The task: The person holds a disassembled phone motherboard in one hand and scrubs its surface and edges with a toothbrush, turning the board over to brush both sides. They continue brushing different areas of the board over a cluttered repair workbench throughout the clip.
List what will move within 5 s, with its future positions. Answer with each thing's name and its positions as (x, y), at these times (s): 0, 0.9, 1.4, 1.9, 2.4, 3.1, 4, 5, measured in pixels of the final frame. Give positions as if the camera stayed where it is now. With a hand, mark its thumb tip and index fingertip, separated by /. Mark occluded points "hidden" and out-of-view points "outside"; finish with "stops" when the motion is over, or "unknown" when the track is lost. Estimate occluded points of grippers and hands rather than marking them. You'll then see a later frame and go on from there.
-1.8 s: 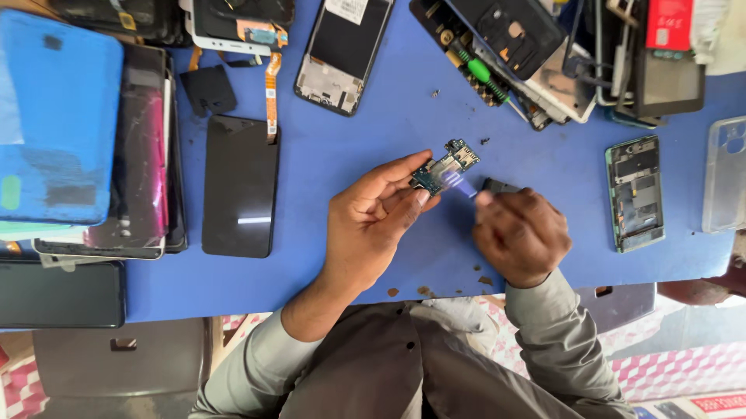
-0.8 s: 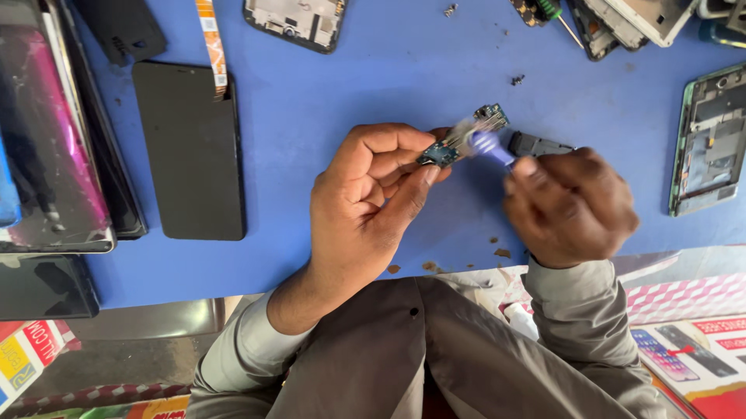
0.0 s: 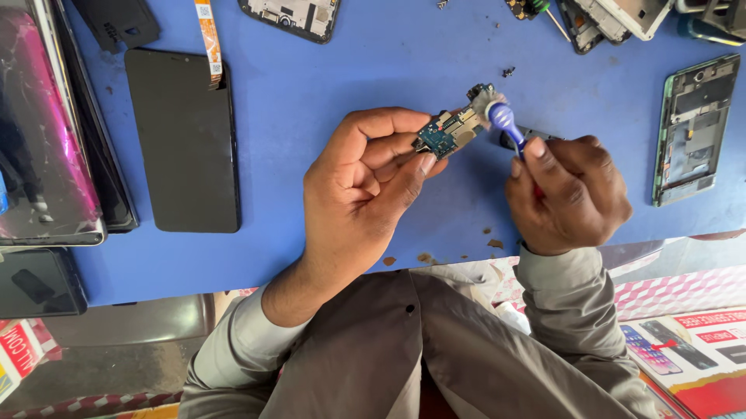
phone motherboard: (457, 123) (447, 99) (451, 99) (451, 103) (444, 99) (423, 114) (429, 131) (408, 112)
blue and white toothbrush with red handle: (523, 151) (486, 164) (484, 162) (483, 163) (483, 166) (490, 155) (514, 148) (494, 167)
left hand: (422, 155)/(416, 126) (413, 144)/(402, 104) (418, 147)/(404, 101) (416, 147)/(400, 101) (413, 150)/(394, 93) (425, 156)/(412, 91) (413, 141)/(422, 118) (399, 133)/(392, 114)
right hand: (523, 146)/(533, 138) (490, 164)/(488, 159) (490, 158)/(487, 154) (487, 163)/(487, 162) (482, 164)/(490, 166) (492, 149)/(497, 143) (509, 147)/(529, 129) (488, 163)/(498, 145)

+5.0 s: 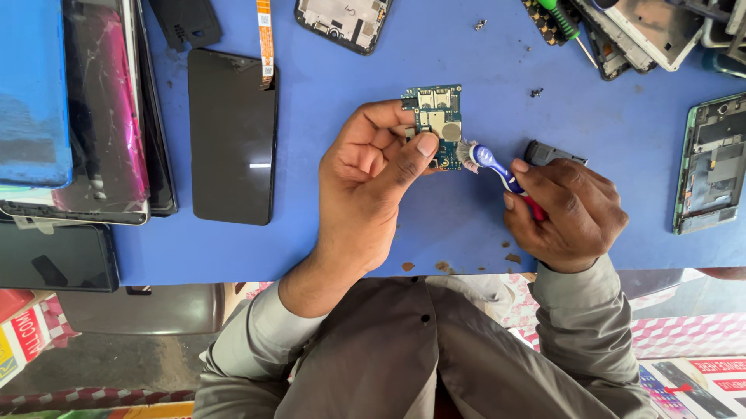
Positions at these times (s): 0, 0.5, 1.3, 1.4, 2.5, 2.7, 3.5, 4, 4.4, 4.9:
blue and white toothbrush with red handle: (514, 184) (514, 182) (522, 178) (522, 177) (524, 172) (526, 173) (530, 169) (524, 173) (530, 175) (523, 172)
left hand: (427, 142)/(421, 124) (426, 141)/(420, 114) (427, 145)/(416, 125) (427, 143)/(414, 124) (442, 154)/(415, 150) (439, 154)/(414, 147) stops
right hand: (508, 179)/(520, 162) (513, 176)/(523, 161) (520, 173)/(534, 156) (519, 173)/(533, 157) (521, 165)/(538, 153) (523, 165)/(540, 153) (525, 166)/(545, 155) (520, 166)/(538, 155) (524, 167)/(543, 155) (521, 166)/(536, 154)

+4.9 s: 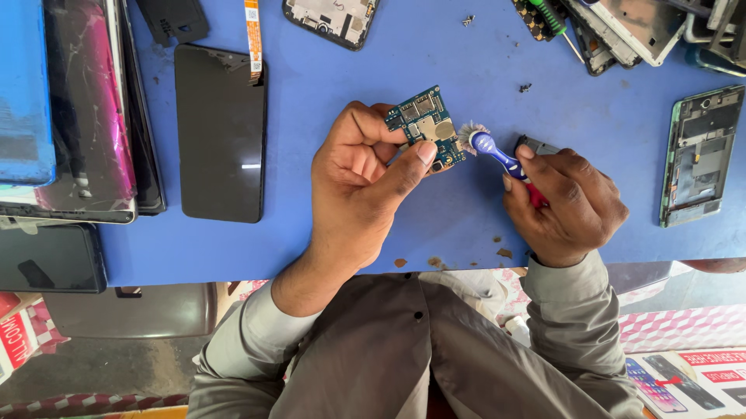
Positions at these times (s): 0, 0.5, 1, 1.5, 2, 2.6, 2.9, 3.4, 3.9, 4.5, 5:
phone motherboard: (428, 127) (425, 124) (421, 120) (430, 129) (437, 132) (425, 124) (415, 119) (411, 125) (406, 120) (394, 109) (431, 104)
blue and white toothbrush with red handle: (514, 168) (518, 169) (510, 169) (511, 170) (514, 171) (511, 170) (507, 168) (600, 134) stops
left hand: (426, 150)/(402, 145) (422, 145)/(400, 145) (421, 144)/(395, 136) (428, 150)/(406, 142) (434, 157)/(408, 145) (427, 148)/(401, 140) (415, 142)/(391, 140) (407, 143)/(383, 134) (405, 136)/(381, 137) (391, 124)/(372, 117) (428, 116)/(409, 109)
right hand: (512, 162)/(526, 149) (514, 161)/(533, 150) (505, 164)/(522, 149) (507, 164)/(525, 149) (509, 165)/(527, 152) (509, 163)/(522, 150) (506, 162)/(519, 148) (584, 134)/(607, 116) (683, 147)/(686, 140) outside (538, 217)/(562, 195)

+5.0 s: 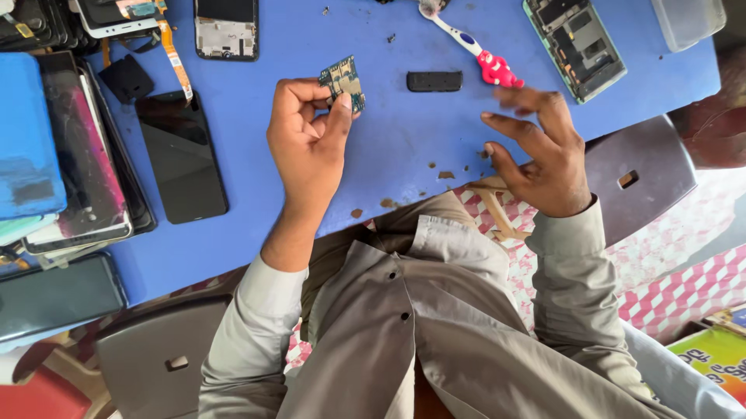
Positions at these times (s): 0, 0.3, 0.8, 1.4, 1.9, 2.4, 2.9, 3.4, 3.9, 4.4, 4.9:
phone motherboard: (344, 85) (346, 83) (352, 81) (360, 110) (349, 129) (348, 124) (326, 100) (308, 94) (319, 110) (352, 107) (363, 107)
blue and white toothbrush with red handle: (472, 45) (472, 45) (472, 45) (472, 45) (472, 45) (472, 45) (472, 45) (472, 45) (472, 45) (474, 48) (459, 83)
left hand: (347, 96)/(328, 95) (349, 96)/(333, 93) (352, 93)/(337, 91) (360, 123)/(341, 116) (353, 141)/(326, 130) (349, 139)/(323, 134) (326, 110)/(306, 112) (308, 103)/(291, 100) (320, 122)/(304, 120) (351, 124)/(337, 120) (358, 117)/(352, 115)
right hand: (488, 146)/(489, 114) (474, 148)/(476, 133) (476, 133)/(478, 124) (543, 168)/(520, 162) (554, 193)/(527, 172) (580, 198)/(568, 177) (568, 180)/(603, 141) (531, 173)/(515, 168) (605, 162)/(589, 161) (489, 80)/(501, 35) (470, 108)/(482, 86)

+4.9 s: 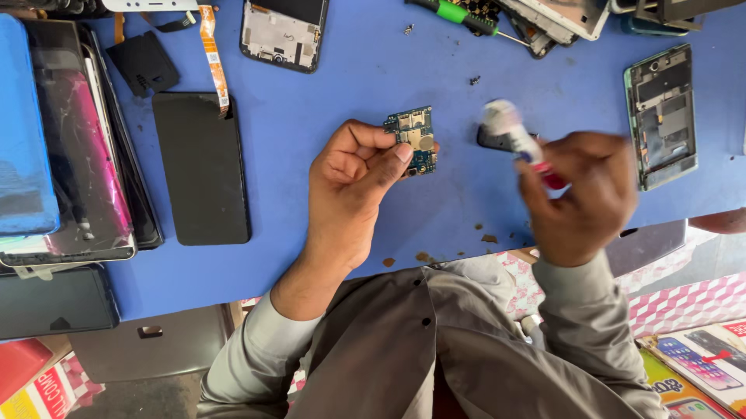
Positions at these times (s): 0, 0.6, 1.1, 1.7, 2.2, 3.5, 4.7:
phone motherboard: (413, 141) (422, 143) (432, 144) (443, 141) (441, 142) (449, 150) (437, 139)
blue and white toothbrush with red handle: (529, 151) (480, 151) (473, 169) (490, 163) (483, 170) (490, 174) (484, 181)
left hand: (404, 151)/(398, 146) (411, 160)/(406, 143) (417, 161)/(411, 147) (421, 168)/(421, 142) (422, 164)/(421, 116) (433, 171)/(436, 127) (418, 159)/(421, 123)
right hand: (521, 160)/(544, 147) (494, 163)/(484, 159) (493, 175)/(484, 173) (501, 170)/(498, 165) (496, 171)/(494, 172) (502, 175)/(499, 173) (507, 177)/(500, 179)

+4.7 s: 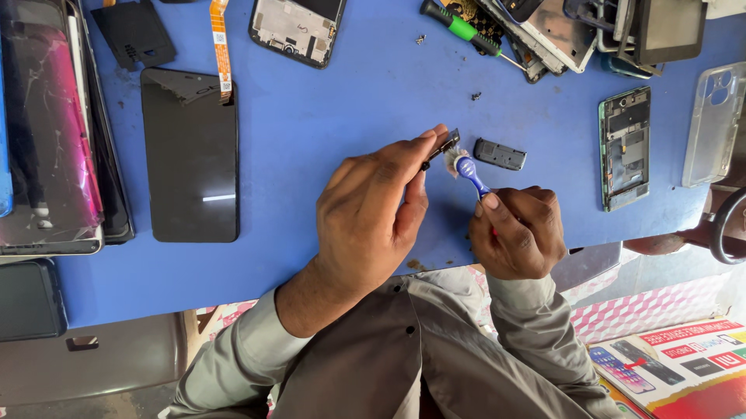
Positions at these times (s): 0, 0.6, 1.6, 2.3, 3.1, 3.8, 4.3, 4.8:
phone motherboard: (439, 148) (440, 149) (453, 141) (432, 144) (424, 152) (448, 144) (432, 158) (426, 152)
blue and white toothbrush with red handle: (483, 192) (484, 192) (488, 188) (502, 185) (482, 184) (487, 184) (492, 184) (466, 191)
left hand: (416, 167)/(429, 131) (418, 166)/(428, 132) (435, 172)/(436, 141) (409, 152)/(417, 126) (415, 158)/(404, 124) (431, 164)/(436, 131) (426, 169)/(407, 121) (414, 167)/(393, 121)
right hand: (490, 192)/(490, 193) (490, 189)/(492, 191) (493, 189)/(491, 187) (500, 190)/(501, 185) (486, 190)/(491, 179) (490, 191)/(500, 180) (494, 192)/(505, 181) (478, 194)/(475, 190)

